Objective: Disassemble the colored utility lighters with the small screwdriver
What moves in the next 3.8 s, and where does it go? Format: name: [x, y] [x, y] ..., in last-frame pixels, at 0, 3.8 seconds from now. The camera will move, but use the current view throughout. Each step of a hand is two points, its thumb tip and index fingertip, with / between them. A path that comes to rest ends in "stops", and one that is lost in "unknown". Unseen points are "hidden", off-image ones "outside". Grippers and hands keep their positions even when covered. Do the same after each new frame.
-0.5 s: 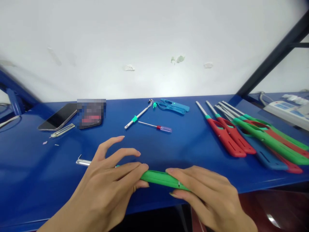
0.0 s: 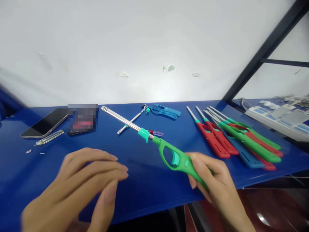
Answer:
green utility lighter: [163, 148] [144, 178]
left hand: [112, 181]/[125, 177] [136, 178]/[145, 164]

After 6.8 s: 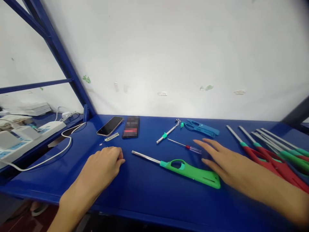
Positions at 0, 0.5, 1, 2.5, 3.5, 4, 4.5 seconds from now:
small screwdriver with red and clear handle: [187, 147] [193, 143] outside [294, 170] [277, 164] [276, 164] [282, 165]
left hand: [120, 157]/[119, 162] [120, 153]/[120, 163] [136, 149]/[132, 159] [216, 173]/[224, 179] [218, 172]/[226, 171] [221, 173]/[230, 175] [223, 175]/[229, 176]
right hand: [204, 158]/[196, 144] [202, 145]/[205, 145] outside outside outside/[308, 157] outside/[305, 153] outside/[285, 154]

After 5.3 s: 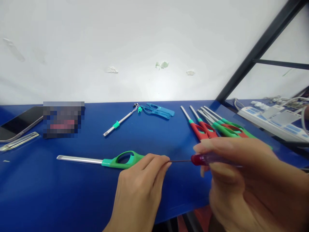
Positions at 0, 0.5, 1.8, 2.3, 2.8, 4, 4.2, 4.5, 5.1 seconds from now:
green utility lighter: [120, 162] [119, 160] [122, 158] [123, 157] [126, 155] [132, 150] [130, 150] [124, 160] [123, 161]
small screwdriver with red and clear handle: [196, 160] [181, 155] [184, 151] [185, 149] [185, 150] [181, 154] [180, 159] [176, 156] [183, 155]
left hand: [165, 161]/[172, 162] [161, 159]/[167, 166] [158, 161]/[169, 161] [159, 160]/[168, 163] [161, 162]/[169, 165] [163, 169]/[174, 162] [161, 171]/[173, 165] stops
right hand: [220, 158]/[198, 147] [183, 148]/[174, 139] [186, 141]/[180, 127] [187, 139]/[184, 126] [186, 136]/[182, 125] [185, 145]/[174, 133] [186, 151]/[173, 152] [176, 149]/[165, 140] [169, 154]/[164, 157]

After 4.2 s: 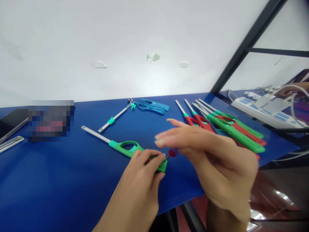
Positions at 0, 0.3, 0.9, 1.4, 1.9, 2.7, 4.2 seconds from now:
green utility lighter: [124, 148] [118, 158] [117, 160] [119, 158] stops
small screwdriver with red and clear handle: [172, 153] [168, 150] [176, 148] [181, 147] [176, 150] [166, 155] [169, 155]
right hand: [179, 145]/[163, 146] [168, 143]/[155, 134] [161, 149]/[154, 152] [177, 131]/[179, 129] [163, 154]/[157, 155] [182, 149]/[160, 132] [176, 143]/[159, 128]

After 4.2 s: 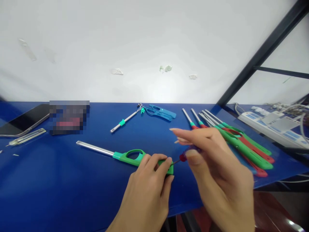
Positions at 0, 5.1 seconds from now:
small screwdriver with red and clear handle: [182, 157] [171, 139]
left hand: [166, 171]/[175, 162] [126, 166]/[127, 149]

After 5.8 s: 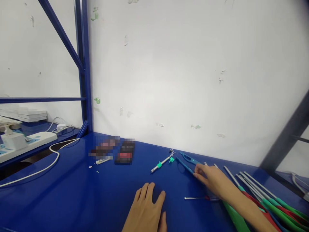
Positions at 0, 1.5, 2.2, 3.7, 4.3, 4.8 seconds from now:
blue lighter casing half: [190, 169] [160, 196] [163, 197] [163, 202] stops
blue lighter casing half: [194, 161] [194, 161] [190, 165] [184, 175] [188, 177] hidden
metal nozzle tube with teal collar and wires: [162, 162] [162, 162] [162, 162] [162, 162] [153, 167] [130, 188]
left hand: [162, 211]/[164, 191] [141, 193]/[145, 192] [140, 193]/[146, 193] [143, 176]/[145, 169] [147, 175]/[146, 168] [117, 193]/[122, 190]
right hand: [194, 173]/[197, 176] [171, 197]/[171, 195] [191, 173]/[189, 165] [183, 180]/[183, 175] [190, 178]/[189, 172] [178, 179]/[169, 173]

